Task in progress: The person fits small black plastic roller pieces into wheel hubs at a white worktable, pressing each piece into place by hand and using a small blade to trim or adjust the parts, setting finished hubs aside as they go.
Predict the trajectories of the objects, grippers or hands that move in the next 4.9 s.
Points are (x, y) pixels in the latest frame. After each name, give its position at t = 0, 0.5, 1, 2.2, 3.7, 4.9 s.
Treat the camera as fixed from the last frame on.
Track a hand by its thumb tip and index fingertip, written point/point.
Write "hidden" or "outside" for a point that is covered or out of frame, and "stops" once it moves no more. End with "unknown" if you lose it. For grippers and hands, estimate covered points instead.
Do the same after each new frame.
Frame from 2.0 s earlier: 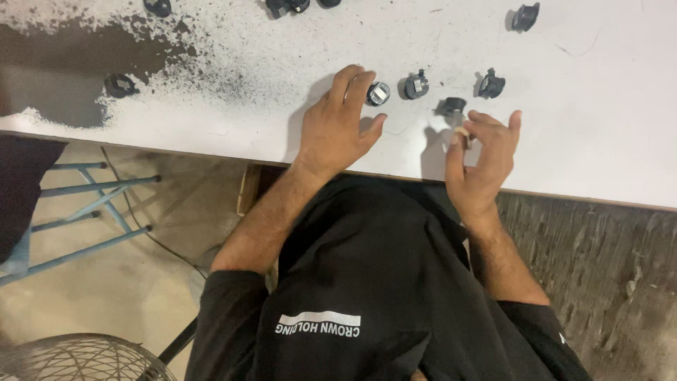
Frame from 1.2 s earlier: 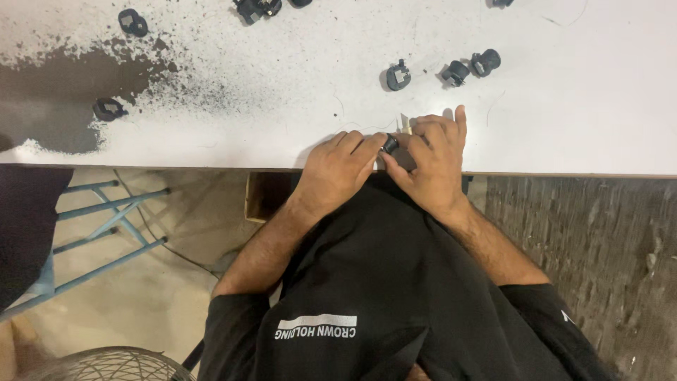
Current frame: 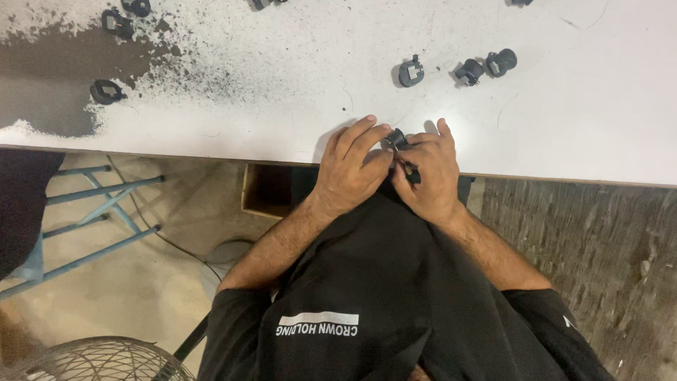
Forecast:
small blade with taped handle: (408, 169) (409, 175) (406, 171) (408, 123) (421, 116) (403, 158)
black plastic hub: (395, 140) (392, 138) (393, 139) (389, 141) (482, 93) (482, 93)
black plastic hub: (410, 72) (410, 72) (410, 72) (410, 72) (386, 121) (386, 136)
left hand: (388, 154)/(384, 153) (380, 152)/(380, 146) (380, 151)/(382, 144) (373, 149)/(365, 146) (391, 139)/(381, 109) (380, 152)/(375, 141)
right hand: (397, 163)/(402, 155) (399, 167)/(404, 164) (399, 159)/(400, 160) (392, 158)/(400, 136) (410, 155)/(409, 129) (401, 163)/(405, 151)

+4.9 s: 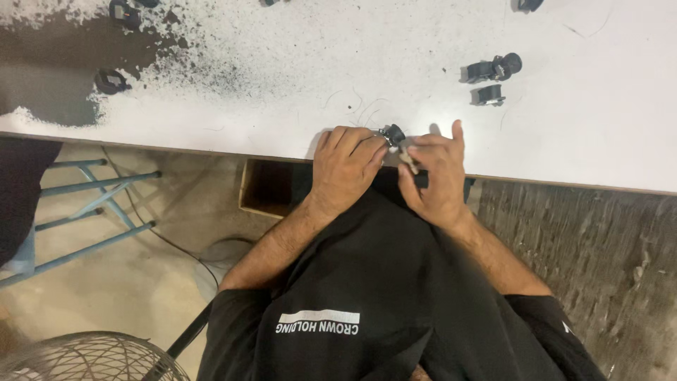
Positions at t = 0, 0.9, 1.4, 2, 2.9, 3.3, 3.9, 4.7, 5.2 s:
small blade with taped handle: (407, 158) (406, 171) (408, 172) (405, 170) (400, 168) (418, 118) (403, 119) (401, 166) (407, 168)
left hand: (384, 152)/(380, 141) (380, 149)/(377, 142) (380, 151)/(379, 144) (380, 148)/(377, 143) (376, 149)/(376, 144) (372, 143)/(367, 127) (375, 144)/(376, 139) (383, 147)/(375, 144) (386, 145)/(379, 141)
right hand: (405, 163)/(410, 151) (395, 163)/(399, 156) (399, 163)/(402, 155) (395, 163)/(400, 158) (396, 159)/(392, 154) (402, 150)/(408, 131) (388, 152)/(395, 132) (393, 163)/(399, 154) (397, 160)/(400, 153)

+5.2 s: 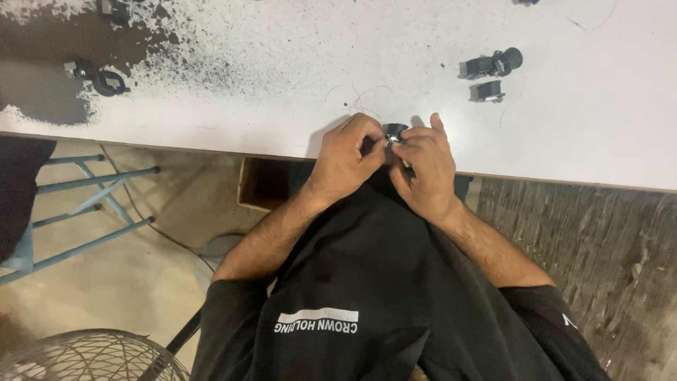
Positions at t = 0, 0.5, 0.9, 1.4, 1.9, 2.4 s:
small blade with taped handle: (405, 165) (420, 159) (473, 114) (513, 11) (578, 79) outside
black plastic hub: (395, 133) (409, 128) (455, 98) hidden hidden hidden
left hand: (384, 142)/(377, 138) (396, 137)/(390, 132) (397, 129)/(395, 120) (345, 134)/(347, 129) (285, 133)/(286, 130) (218, 127)/(218, 121)
right hand: (396, 156)/(398, 150) (412, 151)/(416, 144) (459, 121)/(471, 107) (510, 20)/(515, 13) (571, 82)/(580, 82) outside

